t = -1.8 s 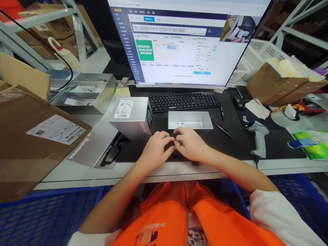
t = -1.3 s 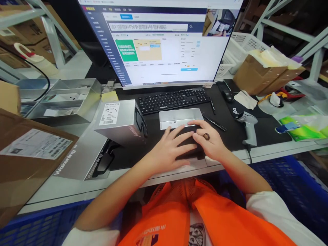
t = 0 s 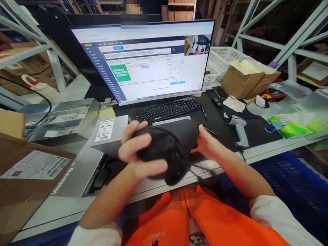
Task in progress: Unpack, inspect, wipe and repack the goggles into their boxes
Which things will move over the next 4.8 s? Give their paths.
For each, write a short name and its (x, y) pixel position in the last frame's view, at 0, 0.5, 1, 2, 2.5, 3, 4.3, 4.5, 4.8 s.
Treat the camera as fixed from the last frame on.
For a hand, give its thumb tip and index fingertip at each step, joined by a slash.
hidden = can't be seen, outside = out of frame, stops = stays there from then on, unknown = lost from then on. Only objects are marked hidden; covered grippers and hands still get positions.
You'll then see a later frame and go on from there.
black zippered goggles case: (167, 147) (172, 114) (175, 123) (167, 129) (197, 120) (182, 133) hidden hidden hidden
silver inner box tray: (173, 120) (173, 120) (173, 120) (166, 134) (181, 119) (182, 134) hidden hidden hidden
silver goggles box sleeve: (110, 135) (110, 135) (110, 135) (112, 135) (140, 114) (143, 123) (173, 120) (172, 119) (169, 120)
grey barcode scanner: (239, 130) (239, 130) (239, 130) (239, 130) (239, 130) (239, 130) (239, 130) (239, 131) (248, 134)
right hand: (197, 124)/(182, 138) (194, 112)/(191, 107) (191, 118)/(190, 109) (169, 141)/(159, 124) (190, 135)/(198, 112) (178, 144)/(175, 126) (229, 120)/(233, 120) (235, 130)/(244, 132) (238, 131)/(236, 133)

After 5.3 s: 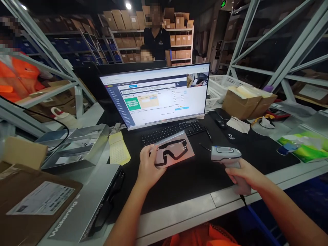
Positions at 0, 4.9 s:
silver goggles box sleeve: (172, 150) (163, 193)
yellow sticker sheet: (118, 148) (121, 216)
left hand: (163, 161)/(157, 144) (112, 206)/(114, 163)
right hand: (223, 169)/(231, 176) (113, 174)/(123, 178)

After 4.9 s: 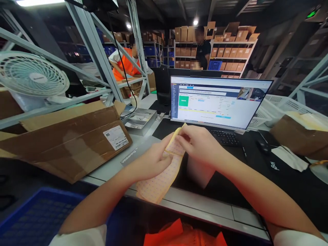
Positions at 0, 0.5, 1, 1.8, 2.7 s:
yellow sticker sheet: (163, 171) (163, 173) (163, 174) (166, 173) (158, 165)
left hand: (171, 156)/(179, 132) (173, 158)/(182, 134) (174, 155)/(181, 136) (175, 151)/(181, 129) (163, 153)/(162, 134)
right hand: (179, 137)/(184, 142) (184, 138)/(187, 143) (182, 137)/(186, 142) (184, 133)/(184, 139) (216, 155)/(220, 160)

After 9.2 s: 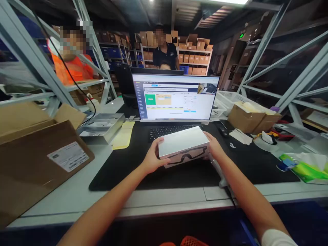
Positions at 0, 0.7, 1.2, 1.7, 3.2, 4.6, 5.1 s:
silver goggles box sleeve: (183, 147) (180, 148) (181, 151) (179, 150) (151, 146) (127, 151) (110, 141)
silver inner box tray: hidden hidden hidden (207, 151) (178, 148) (178, 157) (172, 158)
black zippered goggles case: hidden hidden hidden (205, 150) (178, 150) (174, 154) (173, 153)
left hand: (170, 161)/(162, 141) (168, 159)/(160, 144) (164, 153)/(163, 142) (161, 150)/(160, 137) (136, 135)/(135, 131) (109, 136)/(110, 131) (105, 130)/(91, 117)
right hand: (203, 136)/(198, 135) (201, 144)/(201, 148) (202, 144)/(207, 152) (206, 142)/(211, 151) (177, 156)/(169, 139) (169, 165)/(165, 148) (173, 166)/(168, 149)

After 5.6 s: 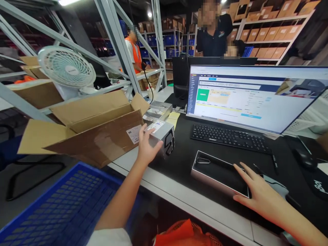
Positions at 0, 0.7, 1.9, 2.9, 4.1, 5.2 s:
silver inner box tray: (219, 178) (214, 168) (226, 164) (224, 152) (219, 153) (228, 147)
black zippered goggles case: (220, 172) (213, 164) (189, 169) (232, 189) (233, 192) (234, 178)
left hand: (160, 138)/(156, 130) (238, 192)/(237, 179) (218, 165)/(214, 137) (237, 197)/(242, 174) (236, 200)/(241, 175) (224, 181)/(242, 167)
right hand: (235, 191)/(233, 165) (230, 186)/(243, 151) (247, 186)/(245, 167) (226, 154)/(222, 151) (229, 154)/(230, 149) (252, 195)/(243, 180)

